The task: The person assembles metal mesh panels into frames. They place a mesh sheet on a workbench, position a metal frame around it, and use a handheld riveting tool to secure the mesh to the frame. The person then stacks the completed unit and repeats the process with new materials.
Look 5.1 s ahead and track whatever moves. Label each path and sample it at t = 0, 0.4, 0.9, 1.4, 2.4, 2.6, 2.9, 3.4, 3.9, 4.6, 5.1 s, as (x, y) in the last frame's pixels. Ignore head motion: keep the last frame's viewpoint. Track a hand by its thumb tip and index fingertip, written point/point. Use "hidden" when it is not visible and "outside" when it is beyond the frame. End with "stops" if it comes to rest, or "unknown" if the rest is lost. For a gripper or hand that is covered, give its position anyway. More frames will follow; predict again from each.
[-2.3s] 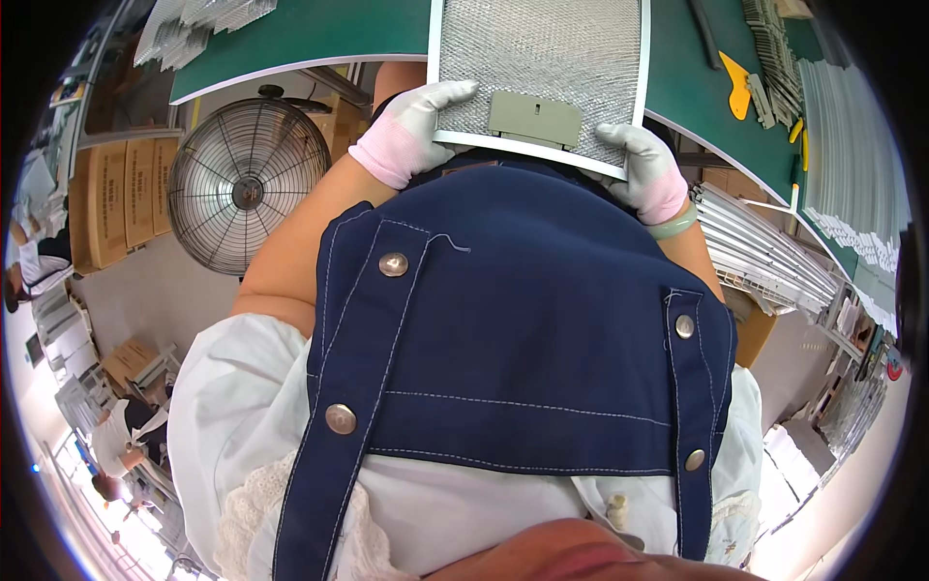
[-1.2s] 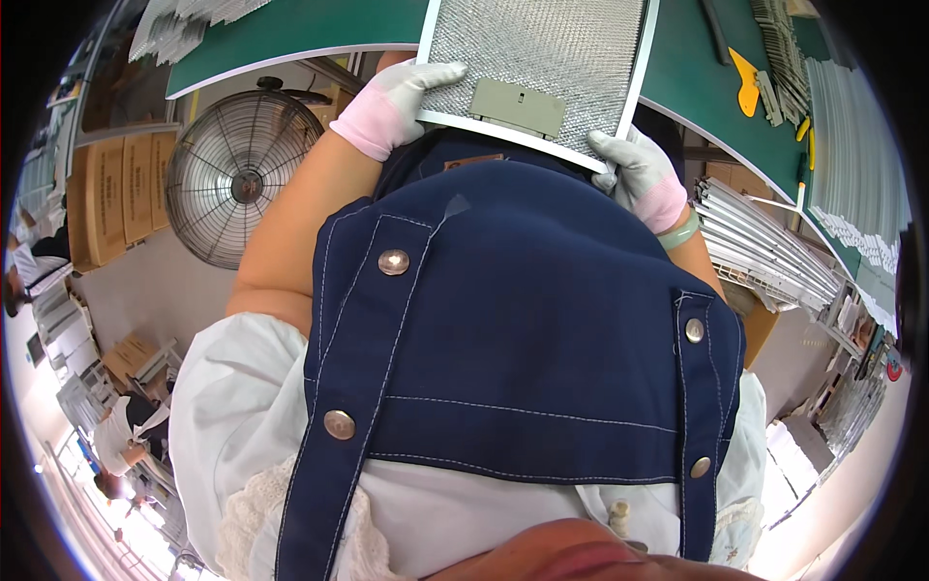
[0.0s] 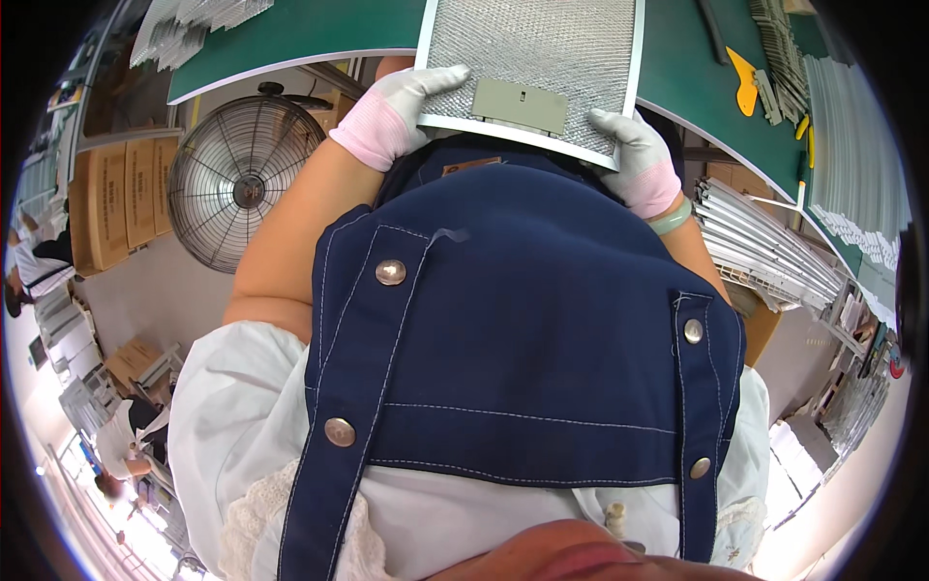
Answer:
metal mesh filter panel with aluminum frame: (530, 61) (538, 67) (542, 48) outside outside outside (604, 56) (582, 104) (581, 114) (594, 105) (569, 108)
left hand: (466, 113)/(472, 72) (481, 86)/(488, 86) (468, 83)/(482, 71) outside unknown
right hand: (596, 110)/(584, 94) (592, 137)/(583, 115) (635, 101)/(619, 92) (639, 124)/(627, 85) (692, 123)/(681, 70) (778, 105)/(766, 59) (787, 121)/(765, 114) (754, 85)/(761, 77) (762, 93)/(789, 111) (757, 60)/(781, 71) (718, 41)/(726, 41)

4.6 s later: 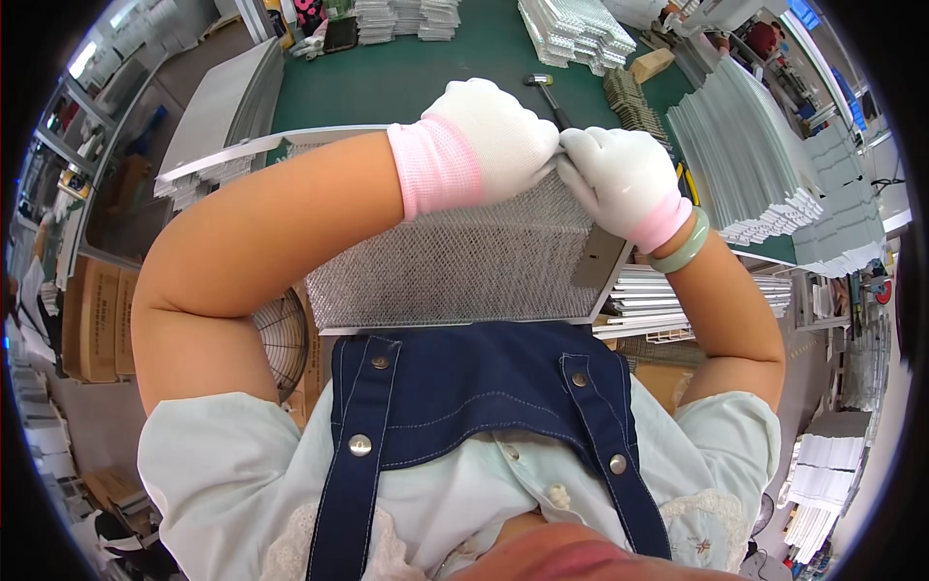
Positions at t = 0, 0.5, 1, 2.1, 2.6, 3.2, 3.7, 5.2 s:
metal mesh filter panel with aluminum frame: (464, 240) (452, 246) (455, 239) (424, 241) (420, 246) (414, 246) (426, 240) (498, 281)
left hand: (543, 159)/(510, 144) (485, 169)/(467, 159) (462, 155)/(441, 141) (343, 169)/(339, 167) (313, 177)/(319, 169) (301, 188)/(319, 179) (299, 173)/(298, 124) (410, 202)/(415, 189)
right hand: (556, 162)/(577, 156) (526, 166)/(541, 159) (531, 165)/(557, 161) (465, 159)/(497, 160) (461, 163)/(492, 162) (454, 160)/(476, 164) (464, 163)/(477, 164) (516, 197)/(499, 188)

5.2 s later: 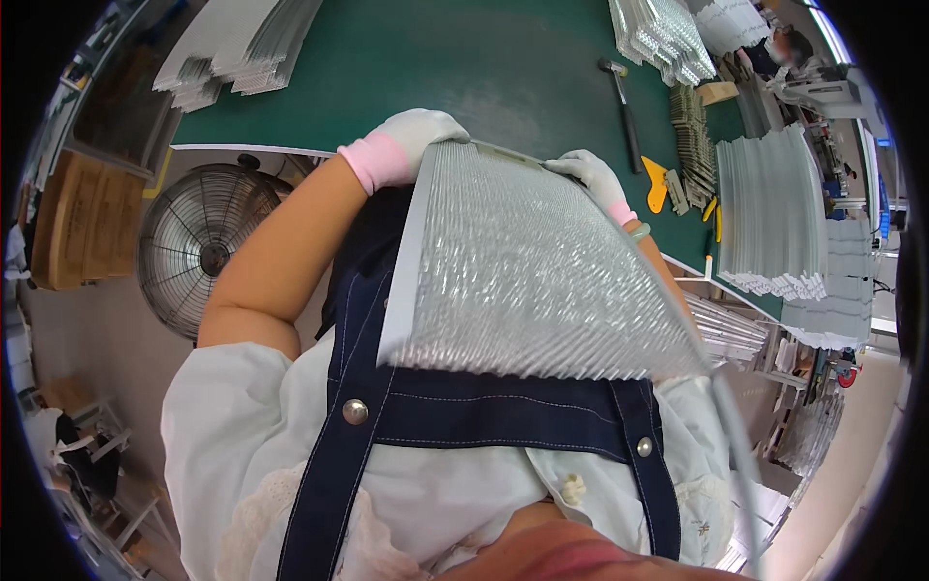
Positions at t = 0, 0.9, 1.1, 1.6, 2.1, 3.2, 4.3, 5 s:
metal mesh filter panel with aluminum frame: (523, 261) (602, 51) (583, 42) (598, 30) (602, 29) (563, 124) stops
left hand: (453, 153)/(461, 140) outside outside outside outside (557, 24)/(554, 27) (566, 18)/outside (559, 20)/outside
right hand: (562, 181)/(548, 166) (557, 177)/(561, 146) (646, 84)/(640, 61) (723, 27)/(757, 17) (721, 35)/(725, 7) (632, 59)/(635, 52) (648, 72)/(644, 65) (654, 75)/(653, 66)

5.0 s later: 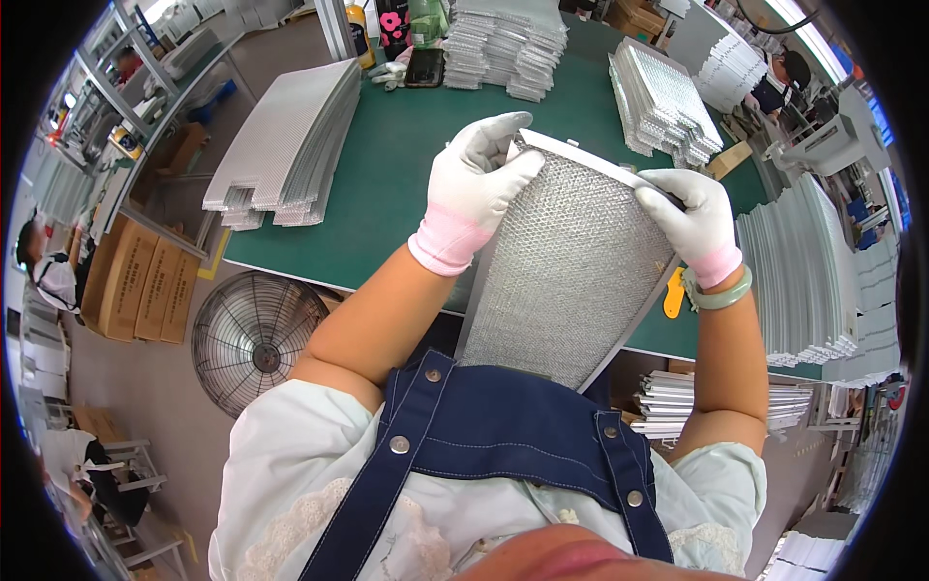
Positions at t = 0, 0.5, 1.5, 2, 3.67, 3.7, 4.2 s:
metal mesh filter panel with aluminum frame: (559, 264) (551, 276) (553, 285) (546, 289) (574, 182) stops
left hand: (539, 162)/(523, 120) (535, 168)/(518, 126) (530, 177)/(522, 139) (516, 205)/(504, 153) (639, 278)/(636, 235) stops
right hand: (640, 195)/(641, 181) (568, 176)/(579, 158) (568, 183)/(579, 163) (557, 203)/(562, 166) (719, 240)/(718, 216) (733, 245)/(733, 219) (729, 270)/(711, 227)

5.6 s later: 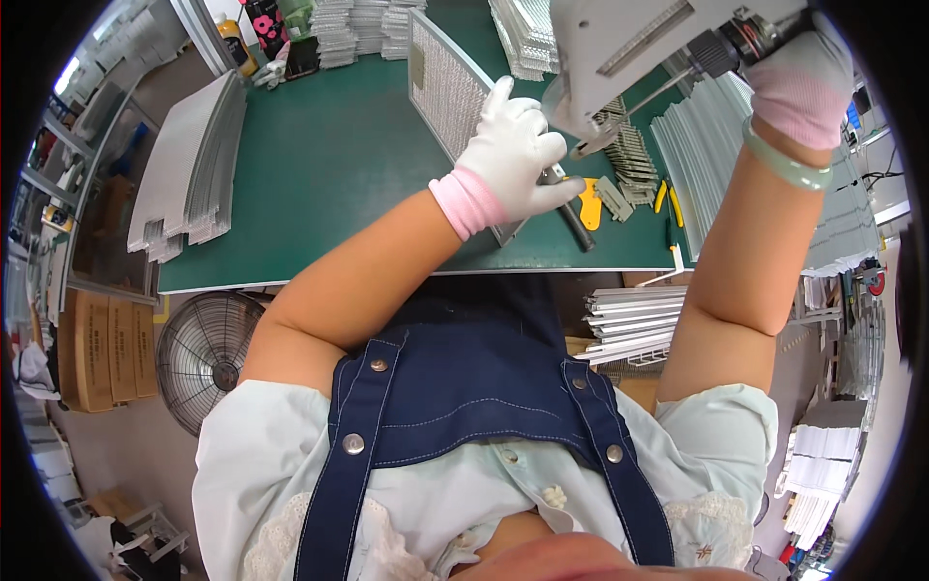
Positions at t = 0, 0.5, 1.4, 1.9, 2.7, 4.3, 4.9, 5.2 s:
metal mesh filter panel with aluminum frame: (464, 116) (463, 115) (464, 120) (468, 119) (462, 117) (546, 284) (551, 277) (553, 257)
gray handheld riveting tool: (668, 44) (651, 60) (582, 77) (590, 85) (592, 63) (594, 160) (600, 156) (613, 139)
left hand: (573, 186)/(546, 162) (576, 188)/(579, 156) (574, 181)/(553, 157) (576, 180)/(562, 150) (557, 180)/(560, 142) (487, 289)/(492, 272) (502, 276)/(505, 259) (526, 220)/(527, 199)

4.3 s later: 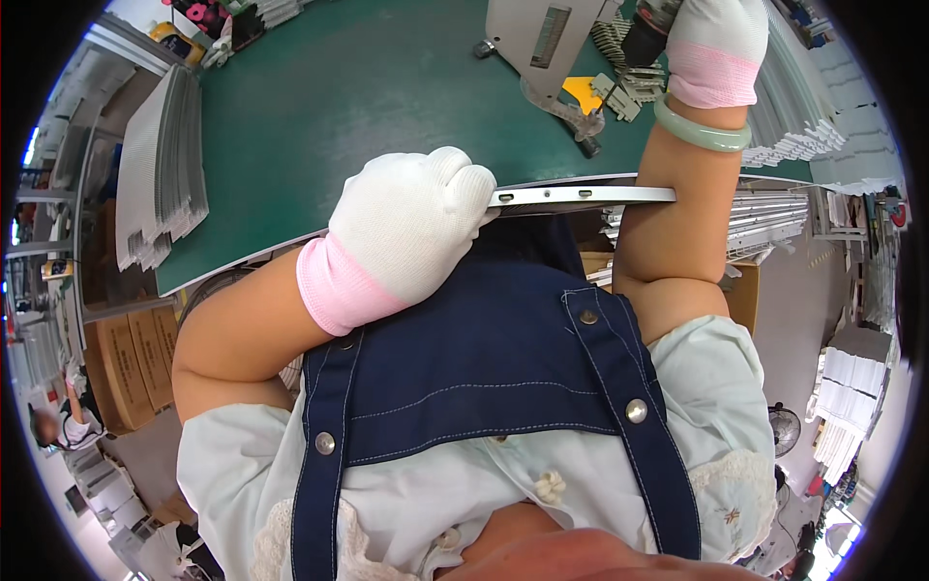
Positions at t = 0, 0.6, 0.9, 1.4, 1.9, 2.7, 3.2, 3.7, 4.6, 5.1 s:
metal mesh filter panel with aluminum frame: (537, 200) (541, 191) (541, 166) (541, 160) (539, 161) (536, 164) (532, 155) (530, 149) (470, 169) (287, 119)
small mallet with black handle and yellow tip: (584, 141) (584, 141) (584, 141) (584, 141) (584, 141) (584, 141) (584, 141) (584, 141) (584, 141) (530, 87)
gray handheld riveting tool: (569, 44) (578, 39) (588, 15) outside outside outside outside outside outside hidden
left hand: (468, 216)/(467, 196) (482, 198)/(480, 178) (499, 127)/(496, 103) (515, 116)/(500, 97) (514, 118)/(504, 95) (528, 129)/(493, 106) (511, 115)/(538, 65) (510, 114)/(534, 63) (435, 162)/(422, 127) (206, 194)/(199, 172)

